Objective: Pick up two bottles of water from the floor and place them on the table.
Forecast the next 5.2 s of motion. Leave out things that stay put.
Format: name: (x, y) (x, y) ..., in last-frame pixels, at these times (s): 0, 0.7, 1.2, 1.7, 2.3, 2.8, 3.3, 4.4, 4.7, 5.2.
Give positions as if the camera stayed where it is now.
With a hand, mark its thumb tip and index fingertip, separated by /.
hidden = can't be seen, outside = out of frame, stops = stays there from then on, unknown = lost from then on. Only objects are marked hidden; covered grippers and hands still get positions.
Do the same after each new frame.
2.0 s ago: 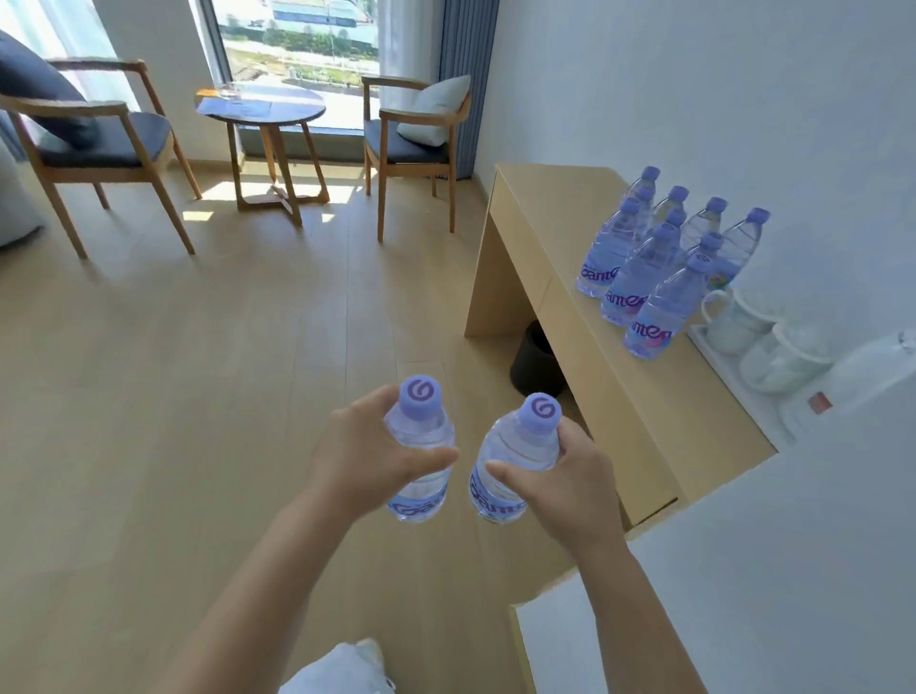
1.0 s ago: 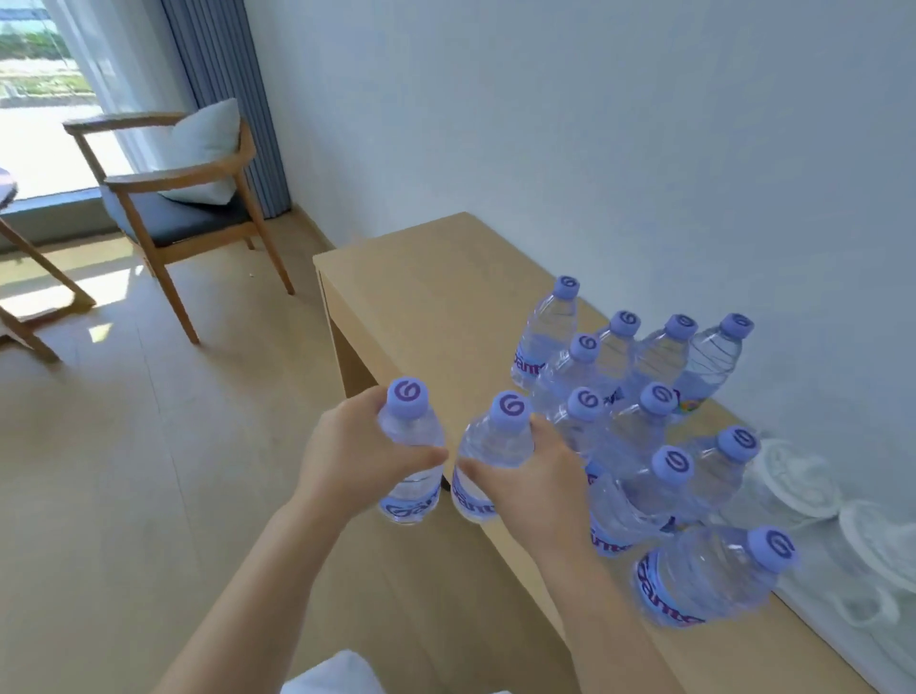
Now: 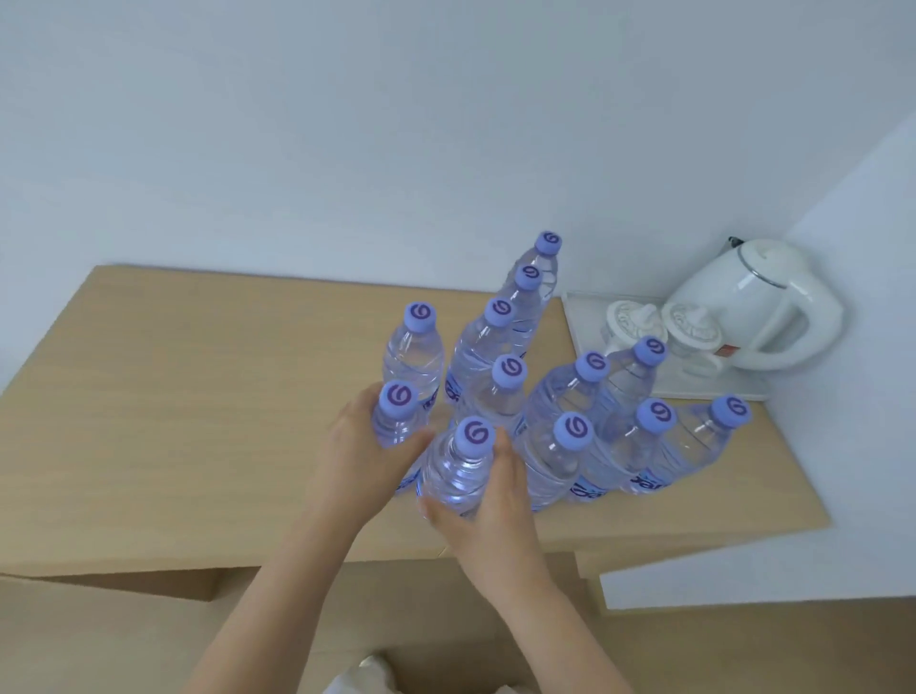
clear water bottle with purple cap: (399, 434) (504, 541) hidden hidden hidden hidden hidden hidden hidden hidden
clear water bottle with purple cap: (458, 467) (555, 555) hidden hidden hidden hidden hidden hidden hidden hidden
left hand: (433, 433)/(416, 407) (737, 581)/(717, 540) outside outside outside outside outside outside outside outside
right hand: (418, 495)/(489, 420) (783, 682)/(781, 602) outside outside outside outside outside outside outside outside

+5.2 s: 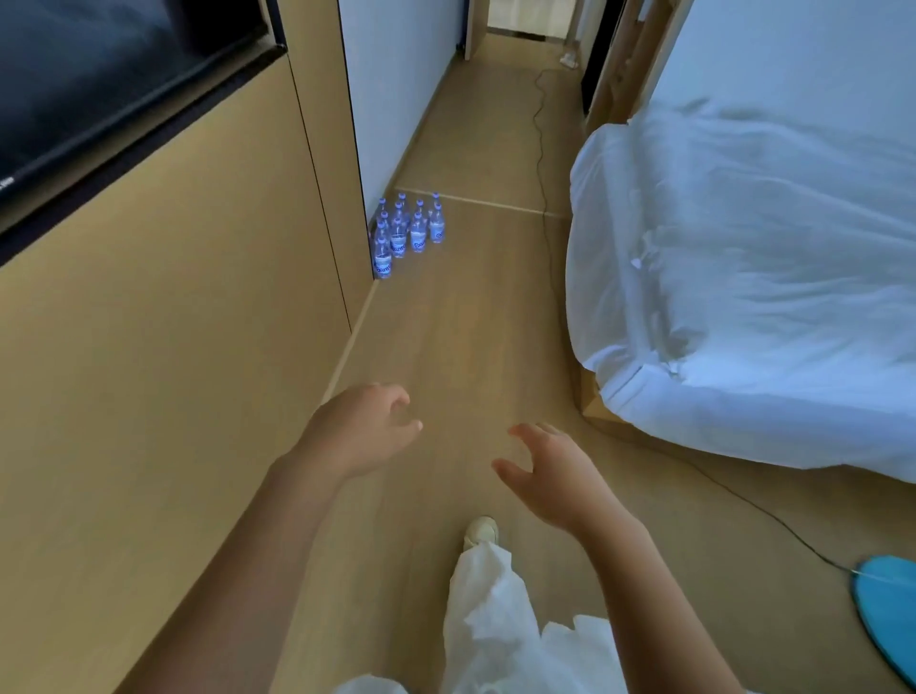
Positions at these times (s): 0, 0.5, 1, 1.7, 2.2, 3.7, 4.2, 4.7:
clear water bottle with purple cap: (418, 233) (418, 233) (418, 233) (418, 233) (418, 233) (426, 210) (423, 125) (424, 73)
clear water bottle with purple cap: (437, 226) (437, 226) (437, 226) (437, 226) (437, 226) (441, 207) (435, 120) (405, 71)
left hand: (420, 416)/(408, 394) (453, 221)/(441, 218) (432, 137)/(424, 140) (446, 109)/(441, 114) (439, 129)/(432, 135) (433, 204)/(421, 208) (435, 112)/(421, 123) (430, 56)/(426, 72)
right hand: (493, 453)/(505, 417) (502, 238)/(507, 228) (468, 150)/(475, 150) (480, 99)/(483, 102) (470, 103)/(473, 110) (439, 201)/(438, 198) (435, 110)/(429, 108) (421, 57)/(407, 56)

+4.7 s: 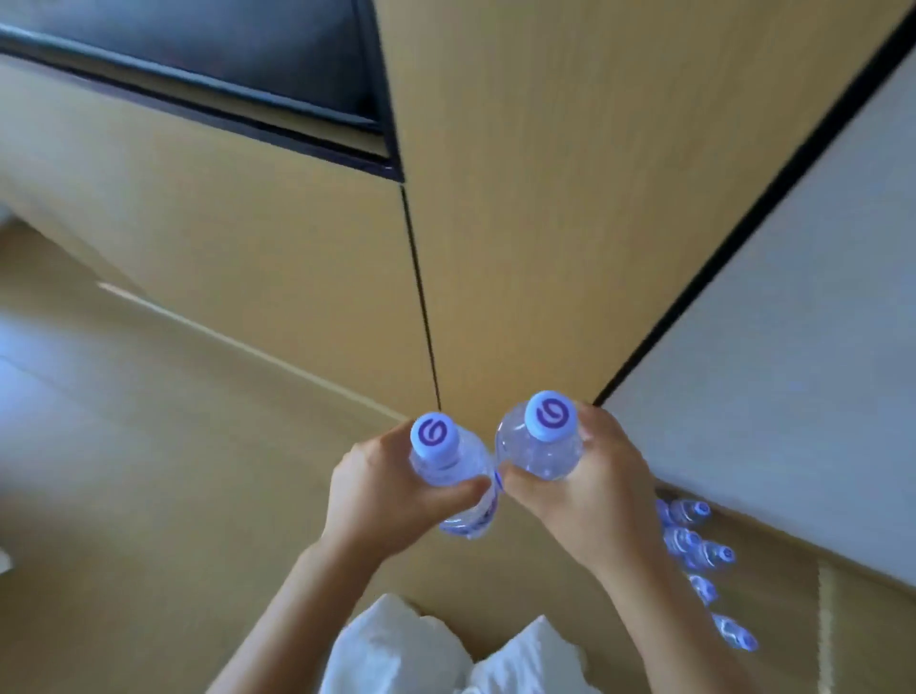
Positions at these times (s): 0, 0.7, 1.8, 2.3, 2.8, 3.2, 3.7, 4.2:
clear water bottle with purple cap: (454, 472) outside outside outside outside outside outside outside
clear water bottle with purple cap: (538, 441) outside outside outside outside outside outside outside
left hand: (477, 491)/(447, 478) outside outside outside outside outside outside outside
right hand: (497, 467)/(535, 434) outside outside outside outside outside outside outside

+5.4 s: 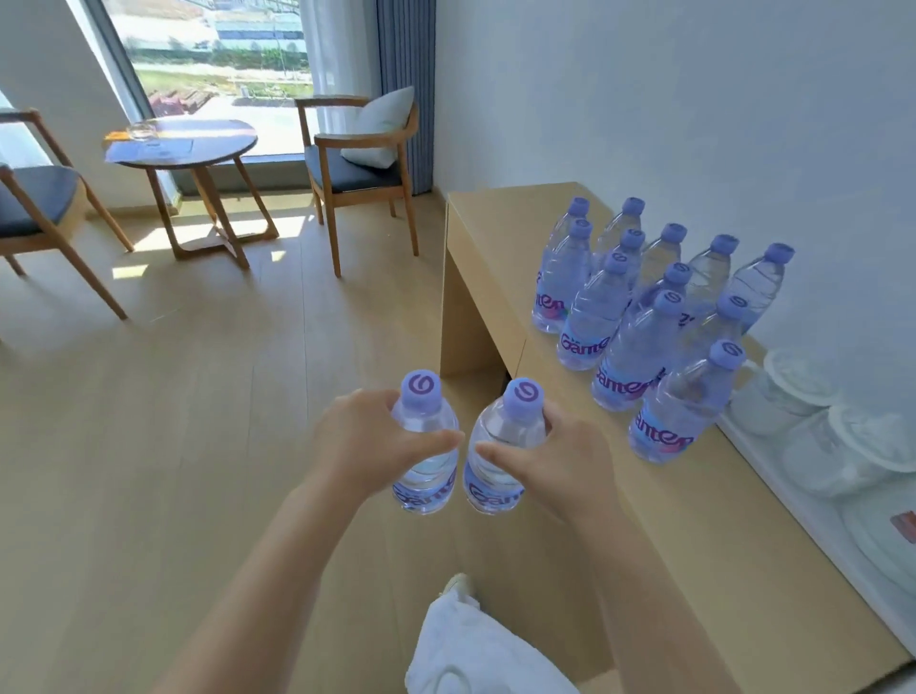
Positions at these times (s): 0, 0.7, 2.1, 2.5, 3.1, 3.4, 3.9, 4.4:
clear water bottle with purple cap: (424, 444) (520, 149) (644, 200) (635, 156) hidden hidden hidden hidden
clear water bottle with purple cap: (504, 446) (576, 130) (672, 228) hidden hidden hidden hidden hidden
left hand: (454, 434)/(420, 432) (544, 135)/(504, 138) (666, 211)/(682, 200) (690, 173)/(713, 166) (546, 586)/(624, 615) outside unknown
right hand: (483, 440)/(507, 423) (568, 122)/(597, 132) (668, 228)/(689, 227) (682, 189)/(712, 209) (478, 625)/outside outside unknown

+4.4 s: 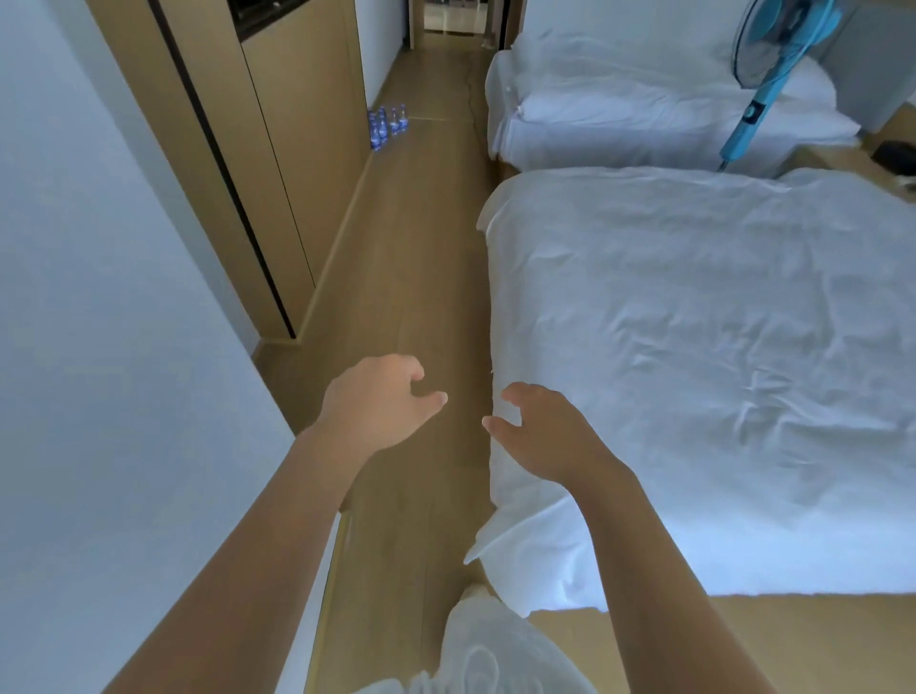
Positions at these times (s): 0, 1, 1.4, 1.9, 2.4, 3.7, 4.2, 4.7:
left hand: (444, 382)/(421, 359) (419, 146)/(409, 151) (423, 120)/(415, 126) (438, 72)/(430, 77) (420, 42)/(415, 46) (412, 10)/(408, 14) (407, 8)/(403, 13) (409, 19)/(404, 25)
right hand: (484, 406)/(499, 383) (443, 154)/(452, 157) (445, 126)/(454, 131) (452, 73)/(456, 77) (428, 45)/(433, 49) (420, 13)/(423, 16) (414, 12)/(416, 16) (416, 19)/(417, 24)

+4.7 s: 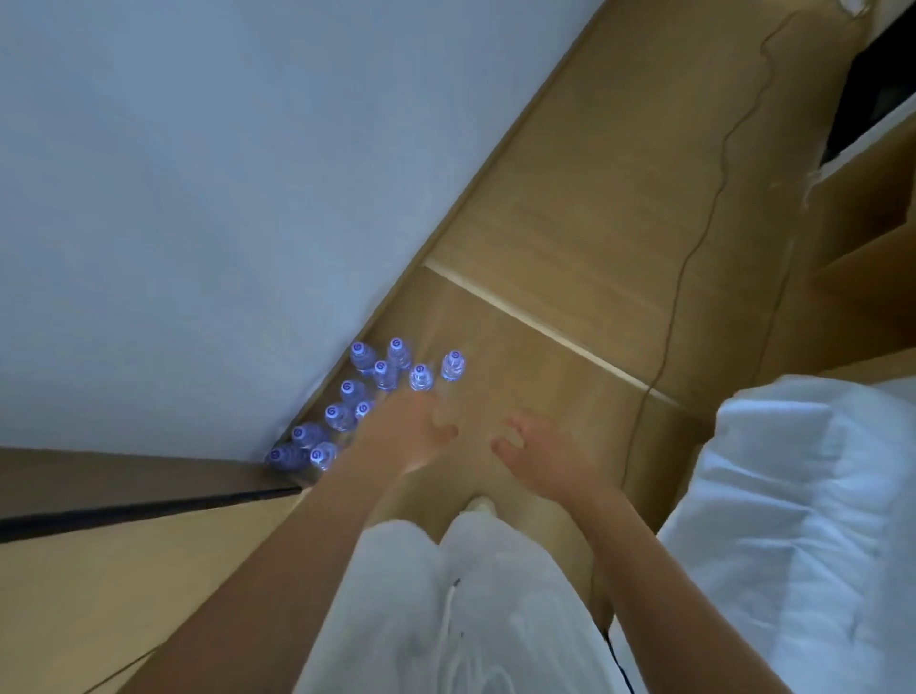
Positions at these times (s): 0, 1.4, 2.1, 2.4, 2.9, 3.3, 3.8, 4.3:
clear water bottle with purple cap: (421, 378) (421, 379) (426, 377) (421, 397) outside outside hidden hidden
clear water bottle with purple cap: (452, 366) (453, 365) (461, 357) (448, 357) (219, 677) outside hidden hidden
left hand: (455, 418)/(436, 405) (433, 386)/(410, 370) (444, 380)/(419, 373) (447, 388)/(415, 392) outside outside unknown
right hand: (490, 434)/(501, 427) (450, 374)/(456, 341) (457, 366)/(456, 343) (444, 372)/(435, 339) outside/(162, 692) outside unknown

